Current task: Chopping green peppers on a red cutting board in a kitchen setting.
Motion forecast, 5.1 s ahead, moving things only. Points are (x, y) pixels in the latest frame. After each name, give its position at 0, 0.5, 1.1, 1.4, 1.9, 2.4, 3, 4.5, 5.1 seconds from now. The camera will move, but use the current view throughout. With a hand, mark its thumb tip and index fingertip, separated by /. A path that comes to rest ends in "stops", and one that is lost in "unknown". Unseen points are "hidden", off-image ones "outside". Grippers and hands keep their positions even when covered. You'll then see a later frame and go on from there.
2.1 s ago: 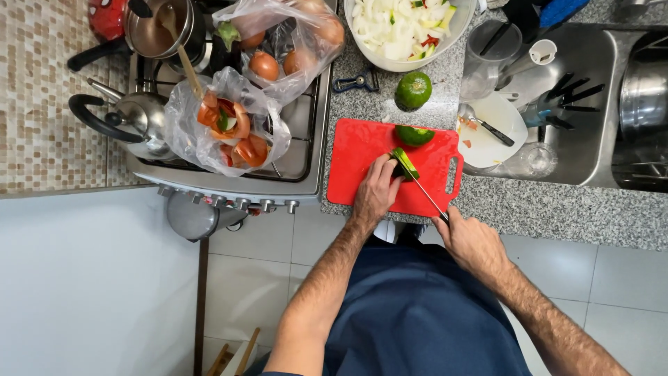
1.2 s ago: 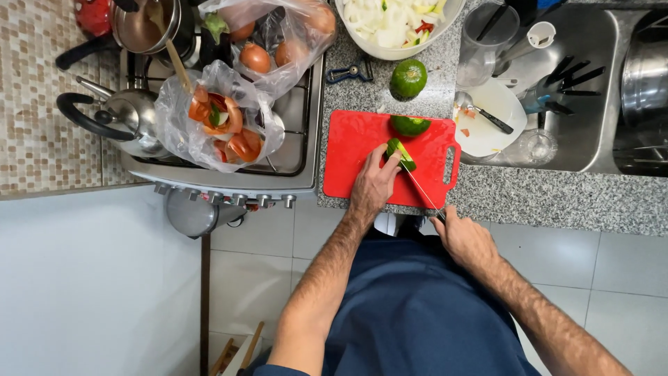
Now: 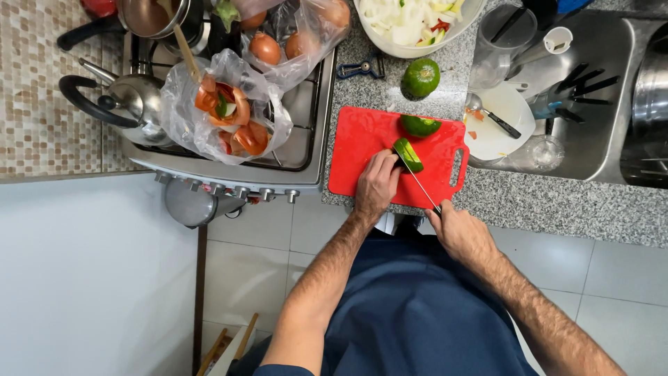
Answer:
black-handled kitchen knife: (423, 190) (416, 179) (428, 196) (427, 195) (427, 194) (419, 194) (432, 215) (450, 216) (432, 214)
sliced green squash section: (407, 156) (408, 155) (407, 151) (407, 151) (410, 152) (413, 161) (407, 160) (413, 175) (418, 174)
thin green squash wedge: hidden hidden (405, 165) (386, 154) stops
left hand: (400, 167)/(398, 157) (404, 170)/(400, 156) (405, 170)/(399, 153) (391, 154)/(384, 138) (395, 163)/(405, 156) (406, 167)/(420, 152) (398, 167)/(408, 153) (406, 188)/(399, 169) (411, 186)/(404, 173)
right hand: (430, 215)/(443, 219) (427, 210)/(441, 212) (437, 228)/(451, 230) (443, 231)/(456, 235) (431, 217)/(446, 220) (419, 210)/(435, 214) (451, 254)/(466, 262) (450, 251)/(461, 261) (436, 256)/(445, 264)

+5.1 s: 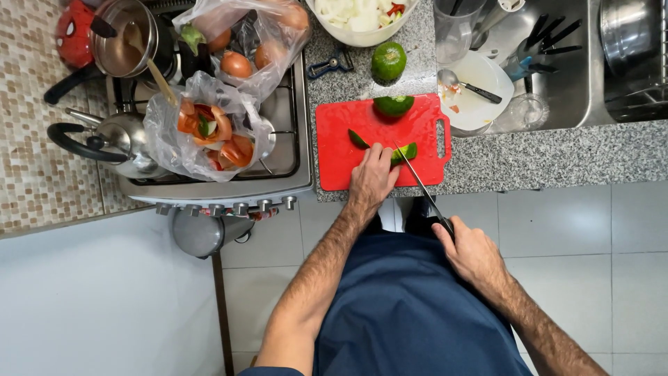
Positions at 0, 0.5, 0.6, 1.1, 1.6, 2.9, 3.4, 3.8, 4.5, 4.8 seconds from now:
black-handled kitchen knife: (424, 189) (418, 187) (418, 188) (438, 190) (483, 157) (494, 150) (471, 164) (455, 173) (432, 176) (431, 179)
green squash chunk: hidden hidden hidden (371, 141) outside stops
thin green squash wedge: (358, 139) (358, 139) (358, 139) (358, 139) (358, 139) (358, 139) (374, 145) (372, 138) (378, 146) (376, 149)
left hand: (399, 167)/(390, 156) (397, 167)/(391, 160) (399, 168)/(392, 158) (377, 144)/(370, 139) (372, 26)/(367, 22) (350, 136)/(359, 118) (370, 155)/(368, 144) (367, 152)/(364, 140) (376, 155)/(374, 152) (377, 159)/(372, 148)
right hand: (436, 228)/(448, 235) (431, 225)/(447, 234) (431, 224)/(446, 234) (455, 234)/(473, 241) (487, 202)/(499, 211) (505, 195)/(520, 207) (489, 205)/(505, 211) (476, 210)/(492, 210) (455, 209)/(470, 215) (456, 213)/(471, 219)

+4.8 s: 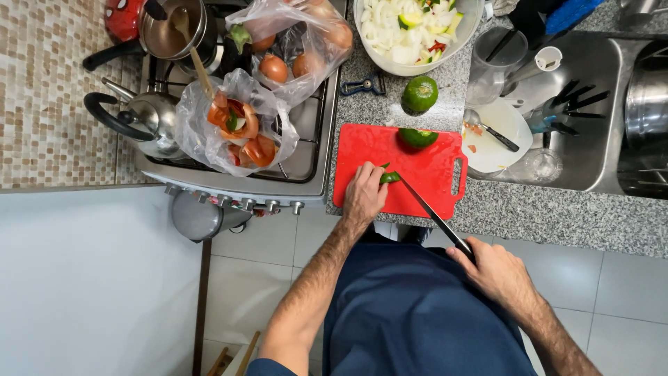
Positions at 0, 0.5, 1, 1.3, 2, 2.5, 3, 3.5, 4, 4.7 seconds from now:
black-handled kitchen knife: (434, 215) (429, 219) (453, 219) (459, 217) (456, 222) (452, 221) (452, 217) (436, 217) (447, 217) (477, 226)
thin green squash wedge: (389, 178) (387, 177) (387, 186) (390, 188) (392, 188) (394, 195) (395, 196) (394, 194) (411, 198) (416, 193)
left hand: (386, 184)/(384, 173) (388, 187)/(381, 178) (384, 192)/(383, 184) (384, 192)/(389, 186) (391, 189)/(387, 186) (385, 195)/(391, 191) (388, 197)/(393, 191) (388, 197)/(391, 191) (401, 205)/(401, 190) (412, 195)/(400, 189)
right hand: (452, 252)/(466, 261) (448, 252)/(460, 258) (472, 255)/(490, 258) (478, 254)/(496, 263) (479, 255)/(499, 260) (473, 241)/(492, 234) (470, 238)/(490, 231) (464, 237)/(475, 229) (480, 243)/(492, 239) (504, 262)/(521, 268)

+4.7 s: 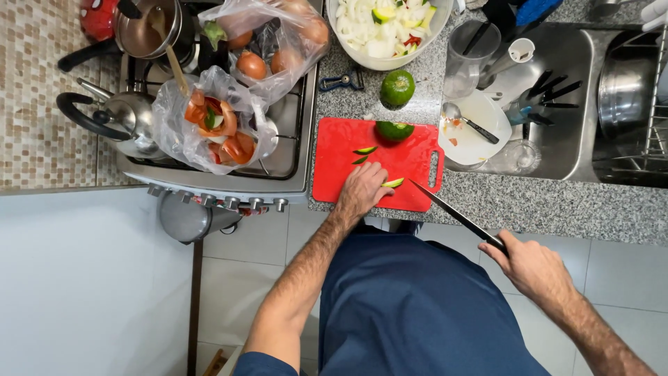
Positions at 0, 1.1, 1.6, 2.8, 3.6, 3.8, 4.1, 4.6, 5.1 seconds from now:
black-handled kitchen knife: (459, 216) (448, 207) (434, 205) (389, 148) (383, 133) (372, 1) outside (479, 121) (478, 158)
thin green squash wedge: (392, 184) (393, 168) (405, 164) hidden (379, 168) (379, 163) (361, 133) outside hidden
green squash strips: (364, 154) (364, 154) (364, 154) (371, 165) (387, 137) (392, 36) hidden hidden hidden
left hand: (394, 189)/(382, 183) (393, 172)/(391, 166) (404, 170)/(396, 171) (368, 167)/(369, 156) (366, 182)/(375, 169) (373, 169)/(374, 162) (365, 139)/(364, 134) outside (386, 151)/(390, 133)
right hand: (486, 249)/(504, 254) (465, 240)/(483, 250) (453, 241)/(469, 249) (414, 180)/(413, 164) (399, 154)/(398, 140) (397, 55)/(399, 38) (426, 45)/(434, 14) (475, 167)/(480, 159) (479, 204)/(482, 195)

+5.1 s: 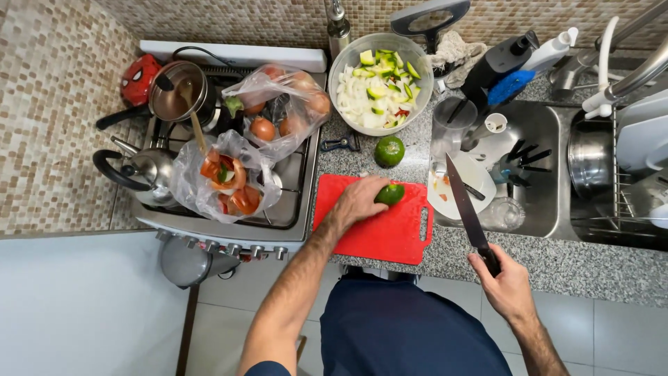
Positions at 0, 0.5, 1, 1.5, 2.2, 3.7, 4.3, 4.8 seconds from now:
black-handled kitchen knife: (470, 216) (446, 255) (424, 245) (421, 232) (404, 235) (388, 225) (433, 258) (409, 236)
green round squash half: (389, 193) (381, 220) (381, 225) (380, 223) (385, 219) stops
left hand: (384, 205)/(388, 188) (369, 233)/(385, 209) (374, 235)/(384, 214) (389, 235)/(375, 212) (390, 233)/(382, 212) stops
right hand: (472, 260)/(475, 251) (472, 283)/(483, 282) (443, 264)/(448, 257) (437, 270)/(446, 269) (419, 264)/(429, 268) (405, 258)/(417, 260) (456, 302)/(471, 302) (426, 269)/(437, 272)

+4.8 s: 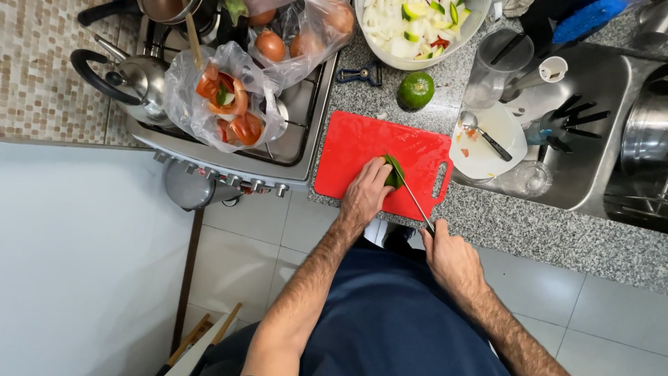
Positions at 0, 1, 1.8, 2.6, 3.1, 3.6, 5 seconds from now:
black-handled kitchen knife: (412, 195) (411, 199) (411, 200) (426, 227) (415, 206) (399, 181) (407, 184)
green squash slice: hidden hidden hidden (415, 217) (399, 206) (399, 206) hidden
right hand: (423, 233)/(435, 237) (420, 231)/(432, 236) (417, 231)/(429, 236) (443, 267)/(457, 271) (424, 240)/(434, 241) (398, 227)/(416, 210) (415, 218)/(423, 220)

